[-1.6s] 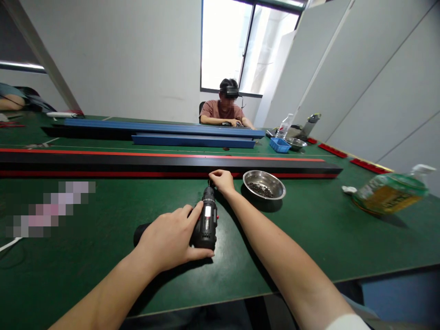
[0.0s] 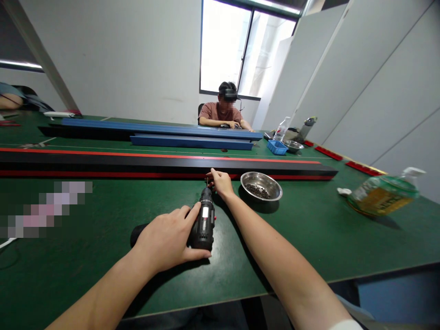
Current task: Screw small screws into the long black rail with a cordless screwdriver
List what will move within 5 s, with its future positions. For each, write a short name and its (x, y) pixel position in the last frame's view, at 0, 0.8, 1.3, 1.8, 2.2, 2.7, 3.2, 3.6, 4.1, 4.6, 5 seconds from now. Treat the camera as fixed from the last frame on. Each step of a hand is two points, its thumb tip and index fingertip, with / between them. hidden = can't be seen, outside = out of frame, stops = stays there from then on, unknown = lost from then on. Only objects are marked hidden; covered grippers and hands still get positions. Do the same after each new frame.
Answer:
left hand: (207, 251)/(202, 205) (207, 251)/(202, 206) (206, 251)/(202, 206) (210, 246)/(202, 203) (211, 243)/(202, 201) (211, 243)/(201, 200) (210, 242)/(201, 200) (208, 247)/(201, 204) stops
right hand: (211, 169)/(205, 176) (208, 172)/(205, 177) (209, 171)/(205, 177) (218, 166)/(209, 174) (218, 167)/(209, 174) (217, 167)/(208, 175) (215, 169)/(208, 175) (230, 180)/(225, 181) (259, 175)/(253, 179) (254, 183)/(254, 189) (251, 183)/(253, 192)

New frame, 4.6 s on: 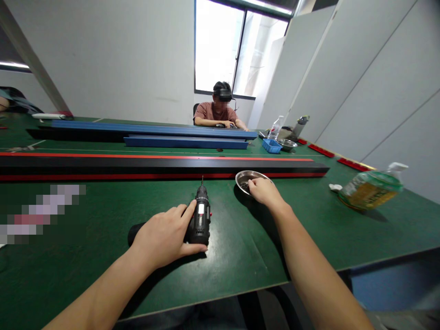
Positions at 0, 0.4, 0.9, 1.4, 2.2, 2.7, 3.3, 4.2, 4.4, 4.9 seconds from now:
small screw: hidden hidden (249, 183) (249, 180) (204, 177) stops
right hand: (249, 181)/(249, 188) (246, 182)/(248, 191) (254, 189)/(248, 183) (251, 184)/(251, 179) (206, 174)/(206, 175) (204, 175)/(205, 175) (204, 174)/(205, 175) (209, 172)/(205, 175) (208, 173)/(204, 175) (204, 173)/(201, 178)

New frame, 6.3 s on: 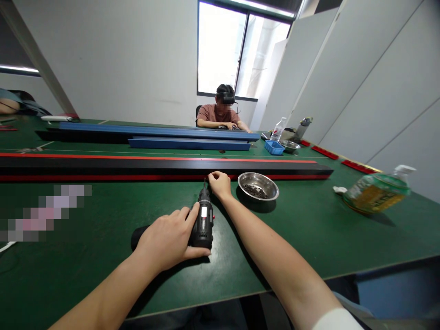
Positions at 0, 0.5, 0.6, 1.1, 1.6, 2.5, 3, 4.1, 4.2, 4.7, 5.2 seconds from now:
small screw: hidden hidden hidden hidden hidden hidden (247, 183) (206, 180) stops
left hand: (207, 249)/(200, 206) (210, 242)/(200, 202) (210, 242)/(200, 202) (210, 241)/(200, 201) (209, 239)/(204, 201) (215, 241)/(208, 198) (215, 241)/(209, 198) (214, 253)/(210, 205) stops
right hand: (210, 176)/(207, 178) (211, 177)/(207, 178) (211, 176)/(207, 178) (214, 181)/(210, 181) (242, 176)/(240, 176) (245, 190)/(244, 188) (249, 183)/(247, 184) (206, 178)/(204, 180) (206, 178)/(203, 181) (207, 180)/(203, 180) (210, 182)/(202, 176)

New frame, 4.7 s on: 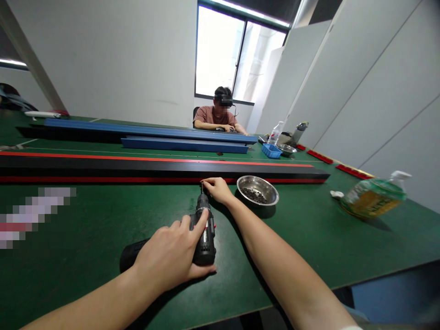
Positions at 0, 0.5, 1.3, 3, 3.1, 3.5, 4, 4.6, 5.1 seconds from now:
left hand: (213, 264)/(208, 211) (213, 264)/(208, 211) (212, 253)/(206, 206) stops

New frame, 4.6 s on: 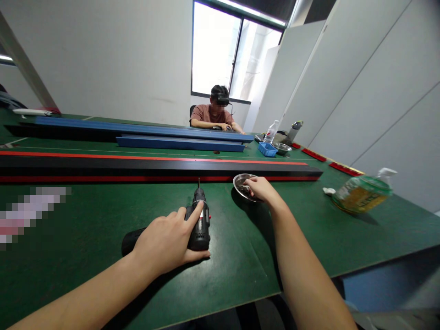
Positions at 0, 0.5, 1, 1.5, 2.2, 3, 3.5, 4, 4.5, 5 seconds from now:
small screw: hidden (246, 182) (224, 170) (200, 179) (200, 180) (200, 180) hidden hidden hidden hidden
left hand: (208, 249)/(203, 203) (208, 249)/(204, 203) (207, 256)/(204, 206) (208, 259)/(204, 207) (207, 260)/(204, 207) (207, 259)/(204, 206) (208, 250)/(203, 202) stops
right hand: (246, 183)/(243, 187) (246, 185)/(246, 180) (225, 172)/(223, 169) (201, 177)/(199, 177) (203, 174)/(198, 179) (202, 173)/(197, 180) (204, 174)/(201, 178) (204, 175)/(201, 177) (235, 167)/(236, 174) (246, 198)/(248, 193)

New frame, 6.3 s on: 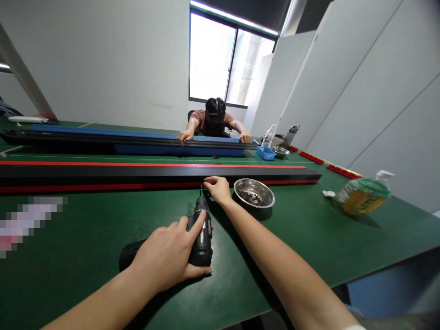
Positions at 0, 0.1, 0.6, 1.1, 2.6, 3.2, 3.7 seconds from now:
right hand: (204, 183)/(202, 182) (204, 183)/(203, 182) (204, 184)/(201, 184) (204, 187)/(199, 183) (205, 187)/(199, 186) (239, 182)/(235, 180) (247, 189)/(243, 192)

